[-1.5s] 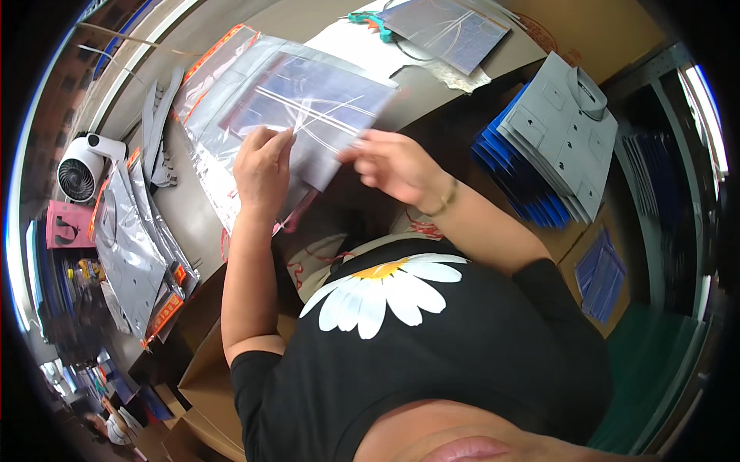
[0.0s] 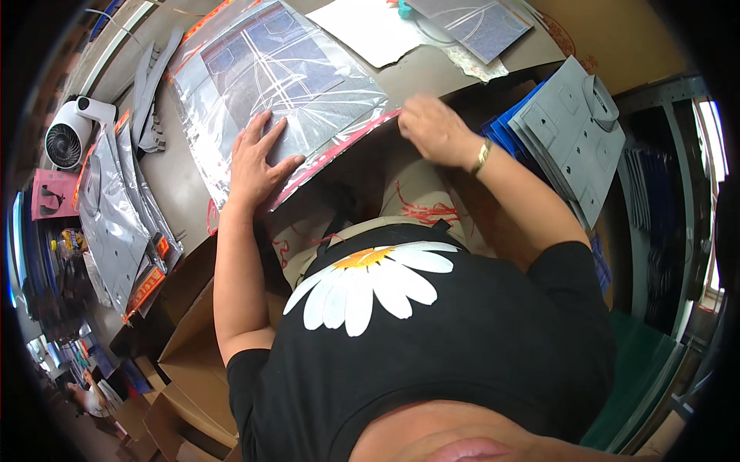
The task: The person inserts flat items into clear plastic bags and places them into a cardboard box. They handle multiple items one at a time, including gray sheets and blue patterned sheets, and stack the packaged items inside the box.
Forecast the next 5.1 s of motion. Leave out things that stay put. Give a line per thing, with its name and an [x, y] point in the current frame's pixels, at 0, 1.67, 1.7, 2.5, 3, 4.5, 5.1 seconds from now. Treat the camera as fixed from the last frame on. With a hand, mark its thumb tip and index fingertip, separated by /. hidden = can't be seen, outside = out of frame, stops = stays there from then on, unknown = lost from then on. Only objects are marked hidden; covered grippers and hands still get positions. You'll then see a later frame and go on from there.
clear plastic bag with gray sheet: [277, 102] [277, 103] [278, 103] [264, 106] [281, 104] [101, 209] [106, 212]
blue jeans-patterned sheet: [273, 67] [273, 67] [273, 67] [239, 63] [271, 68] [99, 198] [101, 207]
left hand: [298, 159]/[282, 121] [297, 157]/[283, 120] [297, 157]/[283, 120] [259, 202]/[259, 198] [215, 201]/[219, 196] [111, 253]/[115, 248] [110, 247]/[84, 289]
right hand: [408, 129]/[411, 127] [402, 142]/[404, 138] [402, 155]/[405, 152] [408, 162]/[410, 155] [390, 86]/[374, 106] [423, 184]/[417, 165] [528, 115]/[535, 98]

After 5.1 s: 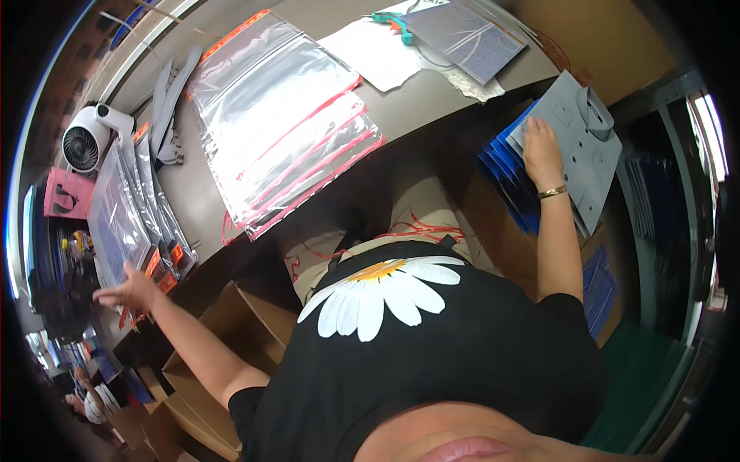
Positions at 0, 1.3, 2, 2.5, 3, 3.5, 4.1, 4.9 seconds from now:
gray shirt-shaped sheet: [572, 148] [367, 56] [380, 170] [386, 146] [360, 149] [347, 137] [340, 125] [326, 145]
clear plastic bag with orange header: [272, 95] [272, 95] [263, 93] [262, 93] [255, 98] [256, 101] [261, 102] [274, 51]
left hand: [124, 259]/[95, 297] [284, 139]/[276, 118] [254, 116]/[258, 123] [254, 165]/[247, 152] [239, 160]/[233, 142] [243, 156]/[221, 139] [268, 153]/[231, 152] [216, 111]/[226, 108]
right hand: [525, 133]/[531, 116] [461, 30]/[444, 19] [403, 84]/[393, 88] [423, 81]/[422, 83] [311, 206]/[273, 175] [305, 168]/[269, 158] [344, 183]/[312, 161] [345, 4]/[335, 20]

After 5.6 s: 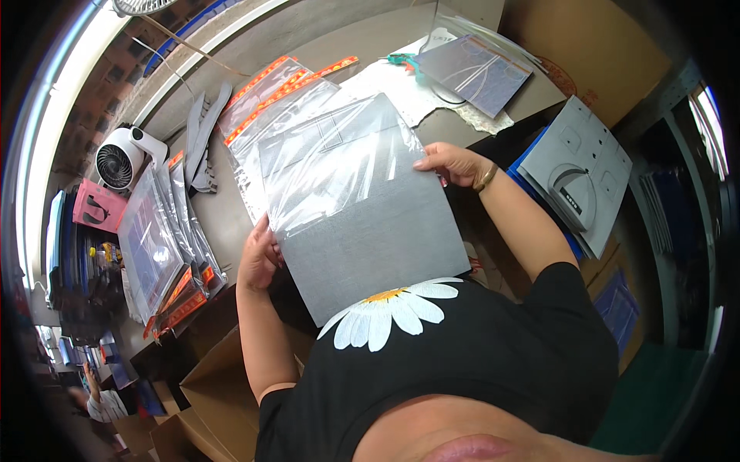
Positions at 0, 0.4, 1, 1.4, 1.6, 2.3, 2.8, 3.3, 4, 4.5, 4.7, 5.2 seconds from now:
gray shirt-shaped sheet: [361, 208] [355, 200] [330, 178] [308, 147] [309, 148] [320, 164] stops
clear plastic bag with orange header: [324, 150] [321, 157] [329, 159] [317, 141] [319, 141] [304, 151] [321, 141] [309, 141] [322, 154] [325, 154] [323, 155] [317, 171]
blue jeans-patterned sheet: [474, 74] [474, 74] [474, 74] [472, 66] [462, 66] [400, 148] [418, 198] [414, 197] [300, 137] stops
left hand: [268, 225]/[275, 213] [300, 252]/[307, 245] [308, 270]/[300, 249] [274, 185]/[271, 175] [276, 188]/[246, 176] [315, 175]/[314, 172] [318, 165]/[318, 161] [311, 163]/[311, 162] [328, 200]/[327, 184] [340, 208]/[331, 174] [340, 210]/[331, 176] [323, 267]/[314, 221]
right hand: [411, 158]/[411, 167] [428, 206]/[418, 207] [445, 182]/[451, 194] [473, 102]/[471, 97] [463, 107]/[461, 106] [450, 178]/[441, 177] [487, 211]/[475, 208] [481, 215]/[466, 217] [417, 163]/[409, 158] [416, 152]/[419, 146] [425, 186]/[426, 182] [462, 229]/[465, 210]

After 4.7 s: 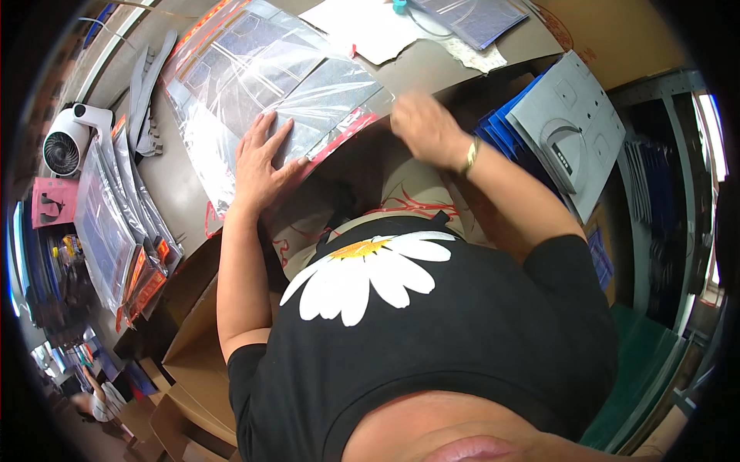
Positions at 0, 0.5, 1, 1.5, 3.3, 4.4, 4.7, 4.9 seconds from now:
gray shirt-shaped sheet: [275, 104] [275, 104] [275, 104] [266, 108] [96, 226] [101, 243] stops
clear plastic bag with orange header: [275, 102] [277, 117] [276, 119] [264, 111] [97, 223] [101, 243] stops
blue jeans-patterned sheet: [250, 72] [250, 72] [250, 72] [238, 85] hidden hidden hidden hidden
gray shirt-shaped sheet: [569, 133] [569, 133] [569, 133] [569, 133] [569, 133] [571, 148] [564, 145] [560, 154]
left hand: [301, 160]/[290, 122] [286, 228]/[271, 177] [273, 209]/[273, 175] [241, 196]/[245, 184] [115, 249]/[90, 277] [438, 139]/[445, 44] [427, 98]/outside [424, 103]/[433, 72]
right hand: [401, 131]/[402, 126] [441, 178]/[444, 157] [378, 200]/[390, 217] [397, 185]/[398, 181] [396, 196]/[422, 194] [678, 263]/[692, 226] [650, 273]/[660, 236] [678, 273]/[678, 207]

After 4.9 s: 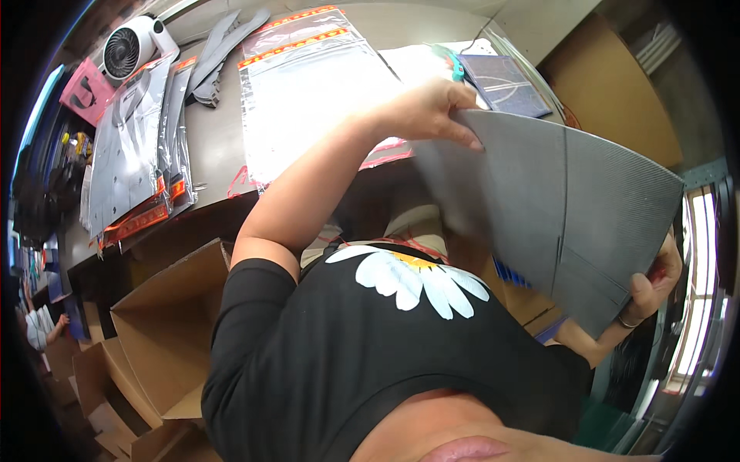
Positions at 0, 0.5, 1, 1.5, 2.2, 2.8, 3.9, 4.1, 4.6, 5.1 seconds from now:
gray shirt-shaped sheet: [555, 214] [484, 143] [612, 167] [396, 210] [397, 214] [405, 172] [390, 135] [390, 128] stops
clear plastic bag with orange header: [318, 98] [318, 98] [324, 97] [322, 88] [321, 85] [317, 84] [303, 90] [304, 85] stops
left hand: [473, 149]/[485, 131] [387, 120]/[390, 132] [327, 127]/[321, 120] [321, 119]/[319, 114] [316, 105]/[316, 103] [281, 143]/[277, 136] [246, 117]/[217, 109] [271, 119]/[244, 114] [281, 110]/[245, 97] [301, 119]/[287, 111]
right hand: [641, 283]/[640, 242] [581, 157]/[572, 139] [614, 141]/[603, 136] [455, 127]/[443, 129] [429, 146]/[423, 154] [458, 117]/[459, 125] [349, 152]/[314, 131] [350, 143]/[315, 123] [355, 133]/[322, 119] [334, 129]/[325, 115]

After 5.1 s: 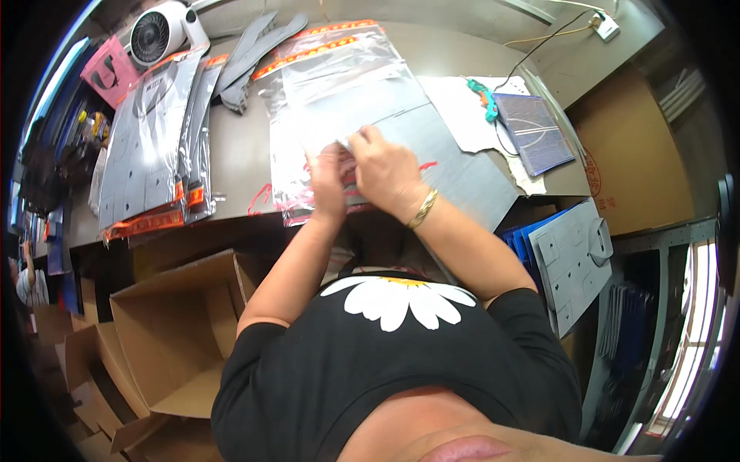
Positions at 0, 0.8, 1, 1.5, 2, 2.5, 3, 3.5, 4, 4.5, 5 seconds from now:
gray shirt-shaped sheet: [422, 167] [383, 178] [381, 183] [386, 196] [394, 190] [403, 201] [391, 190] [378, 133] [384, 139] [363, 120] [363, 120]
clear plastic bag with orange header: [341, 110] [367, 82] [361, 84] [371, 101] [388, 93] [383, 134] [384, 165] [380, 133] [385, 139] [358, 117] [362, 130]
blue jeans-patterned sheet: [534, 133] [534, 133] [534, 133] [534, 133] [534, 133] [534, 133] [534, 133] [534, 133] [533, 130] [438, 166] [464, 185]
left hand: [330, 145]/[315, 132] [303, 101]/[316, 107] [298, 113]/[305, 120] [302, 140]/[312, 144] [299, 154]/[308, 151] [321, 217]/[330, 193] [318, 225]/[319, 212] [317, 169]/[309, 150] [360, 190]/[372, 152] [362, 183]/[370, 167] [370, 190]/[375, 172]
right hand: [364, 161]/[355, 145] [460, 85]/[443, 92] [452, 100]/[438, 102] [457, 152]/[452, 163] [469, 158]/[460, 171] [489, 163]/[466, 173] [440, 229]/[432, 229] [516, 152]/[529, 151] [520, 156]/[519, 155] [495, 229]/[506, 226] [494, 229]/[487, 227]

